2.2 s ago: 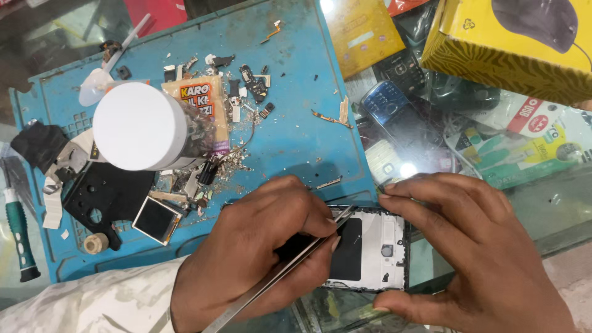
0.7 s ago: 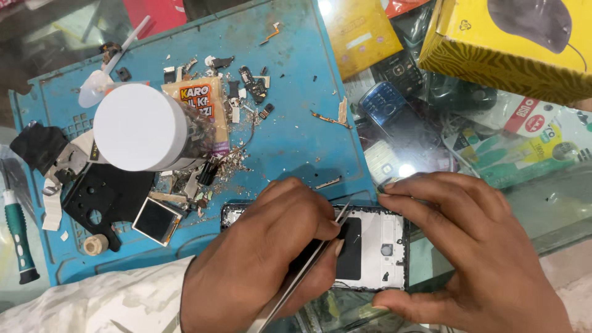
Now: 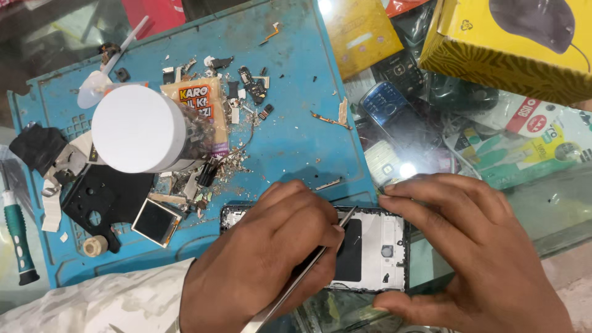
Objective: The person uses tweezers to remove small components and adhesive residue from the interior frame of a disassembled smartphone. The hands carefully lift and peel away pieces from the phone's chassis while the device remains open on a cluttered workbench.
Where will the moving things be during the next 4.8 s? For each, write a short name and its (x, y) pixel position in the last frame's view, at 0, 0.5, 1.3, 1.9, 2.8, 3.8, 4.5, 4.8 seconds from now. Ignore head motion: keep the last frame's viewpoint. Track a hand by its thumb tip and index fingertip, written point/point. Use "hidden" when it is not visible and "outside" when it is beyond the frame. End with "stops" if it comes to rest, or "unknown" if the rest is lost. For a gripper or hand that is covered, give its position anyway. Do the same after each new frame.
metal tweezers: (298, 277) (302, 270) (286, 274) (276, 274) (279, 271) (282, 272) stops
left hand: (334, 259)/(333, 238) (334, 245)/(327, 227) (330, 251)/(329, 235) (328, 250)/(325, 236) (339, 245)/(326, 231) (332, 249)/(331, 230) (329, 255)/(326, 236) (329, 256)/(325, 235)

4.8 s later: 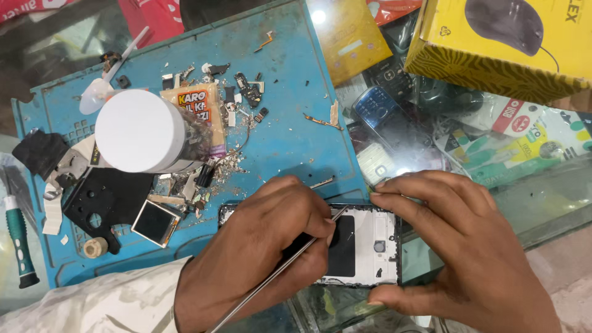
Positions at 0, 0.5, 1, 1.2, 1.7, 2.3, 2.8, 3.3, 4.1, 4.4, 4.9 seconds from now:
metal tweezers: (277, 272) (275, 272) (269, 275) (271, 279) (316, 317) (336, 316) (350, 331) (352, 317) (355, 313) (356, 315) (352, 312)
left hand: (322, 254)/(318, 233) (326, 258)/(321, 238) (319, 264)/(314, 247) (333, 263)/(324, 245) (343, 317)/(320, 303) outside/(322, 314) outside/(310, 328) (293, 329)/(308, 315) outside/(305, 326) outside/(315, 331) outside/(324, 326)
right hand: (370, 298)/(380, 199) (371, 298)/(380, 200) (372, 298)/(382, 200) (376, 307)/(381, 200) (360, 290)/(371, 270) (458, 283)/(473, 278) (407, 216)/(404, 195) (318, 186)/(307, 174) (317, 195)/(317, 178) (320, 185)/(321, 166) (483, 241)/(489, 220)

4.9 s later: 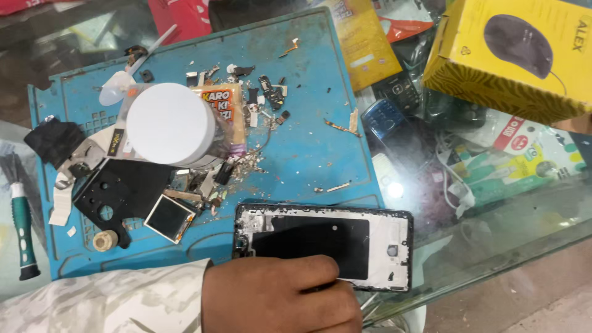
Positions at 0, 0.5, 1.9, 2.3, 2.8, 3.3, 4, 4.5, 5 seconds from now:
metal tweezers: (368, 308) (359, 306) (311, 284) (312, 295) (293, 288) (316, 282) (328, 276) (319, 263) (292, 266)
thin silver strip: (339, 188) (339, 188) (339, 188) (339, 188) (339, 188) (339, 188) (339, 188) (349, 187) (353, 191)
left hand: (322, 329)/(341, 321) (309, 305)/(340, 301) (343, 266)/(342, 246) (355, 281)/(353, 257) (344, 273)/(343, 254) (355, 264)/(354, 247) (350, 280)/(346, 262) (335, 257)/(326, 250) (326, 244)/(325, 233)
right hand: (479, 246)/(484, 227) (466, 284)/(464, 271) outside/(477, 314) (381, 269)/(399, 211) (396, 233)/(406, 215) (368, 298)/(386, 203) (368, 296)/(392, 209) (366, 299)/(397, 209) (368, 296)/(395, 205)

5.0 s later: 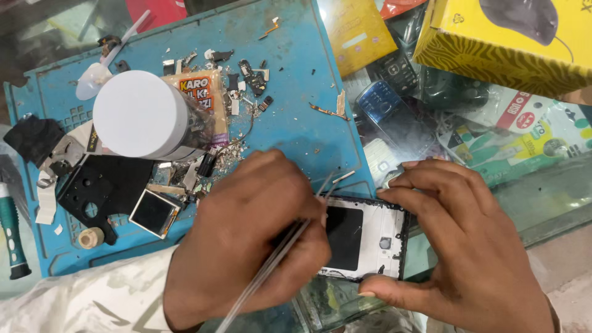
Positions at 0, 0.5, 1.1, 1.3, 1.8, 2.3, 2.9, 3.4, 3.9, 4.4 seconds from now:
metal tweezers: (276, 257) (248, 235) (361, 322) (361, 318) (358, 315) (357, 313) (350, 271) (349, 282) (352, 279) (326, 209)
thin silver strip: (343, 177) (343, 177) (333, 182) (333, 180) (337, 169) (353, 203) (348, 199) (344, 196) (315, 193) (315, 200)
left hand: (312, 233)/(308, 222) (306, 198)/(291, 185) (305, 327)/(314, 312) (314, 327)/(318, 312) outside/(329, 318) (309, 327)/(317, 313) (325, 279)/(343, 259) (324, 277)/(334, 270) (324, 282)/(329, 265) (335, 238)/(356, 179)
right hand: (363, 286)/(391, 191) (380, 320)/(384, 195) (361, 192)/(355, 170) (357, 189)/(356, 170) (363, 180)/(368, 157) (374, 215)/(381, 199) (376, 208)/(404, 210) (379, 212)/(403, 206) (351, 202)/(355, 176) (394, 282)/(395, 207)

